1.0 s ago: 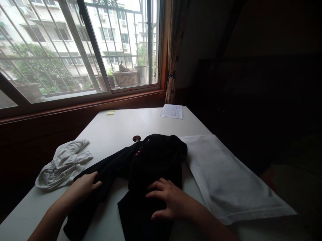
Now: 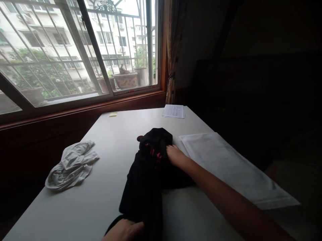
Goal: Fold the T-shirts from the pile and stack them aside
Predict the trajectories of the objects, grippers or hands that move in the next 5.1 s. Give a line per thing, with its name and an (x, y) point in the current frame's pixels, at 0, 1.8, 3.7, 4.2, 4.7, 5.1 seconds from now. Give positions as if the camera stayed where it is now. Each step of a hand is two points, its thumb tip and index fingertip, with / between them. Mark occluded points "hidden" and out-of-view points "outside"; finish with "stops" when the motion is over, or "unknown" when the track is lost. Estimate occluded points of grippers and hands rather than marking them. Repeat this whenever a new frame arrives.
black T-shirt with pink lettering: (149, 174) (150, 171) (144, 190) (144, 192) stops
left hand: outside (111, 150)/(113, 143) unknown
right hand: (165, 156)/(160, 151) (167, 158)/(163, 158) (200, 216)/(191, 202) (197, 225)/(191, 228) (200, 198)/(194, 195) (192, 155)/(193, 144)

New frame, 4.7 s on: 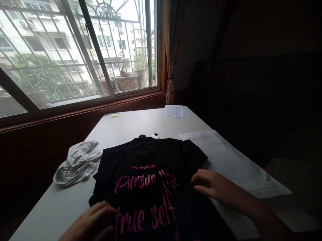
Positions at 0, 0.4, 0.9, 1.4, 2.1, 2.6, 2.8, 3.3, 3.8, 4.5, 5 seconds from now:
black T-shirt with pink lettering: (147, 188) (148, 188) (149, 183) (147, 185) (147, 182) (147, 179) stops
right hand: (198, 188)/(194, 186) (191, 151)/(192, 141) (211, 142)/(209, 138) (209, 138)/(207, 135) (156, 140)/(156, 138) (153, 137)/(151, 135) (153, 139)/(151, 136) (152, 138)/(152, 133) (152, 135)/(153, 132) (188, 138)/(187, 133) (214, 149)/(216, 149)

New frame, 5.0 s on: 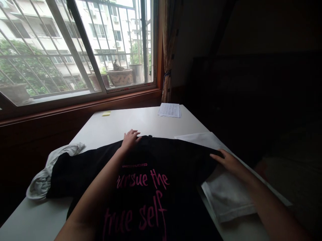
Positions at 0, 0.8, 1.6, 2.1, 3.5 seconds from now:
black T-shirt with pink lettering: (137, 189) (142, 183) (137, 186) (135, 187) (137, 190)
left hand: (141, 137)/(140, 134) (153, 134)/(153, 134) (188, 157)/(188, 156) (202, 170)/(201, 168) (203, 169)/(203, 168)
right hand: (211, 154)/(213, 154) (214, 135)/(216, 131) (207, 171)/(209, 175) (214, 188)/(209, 180) (209, 148)/(215, 142)

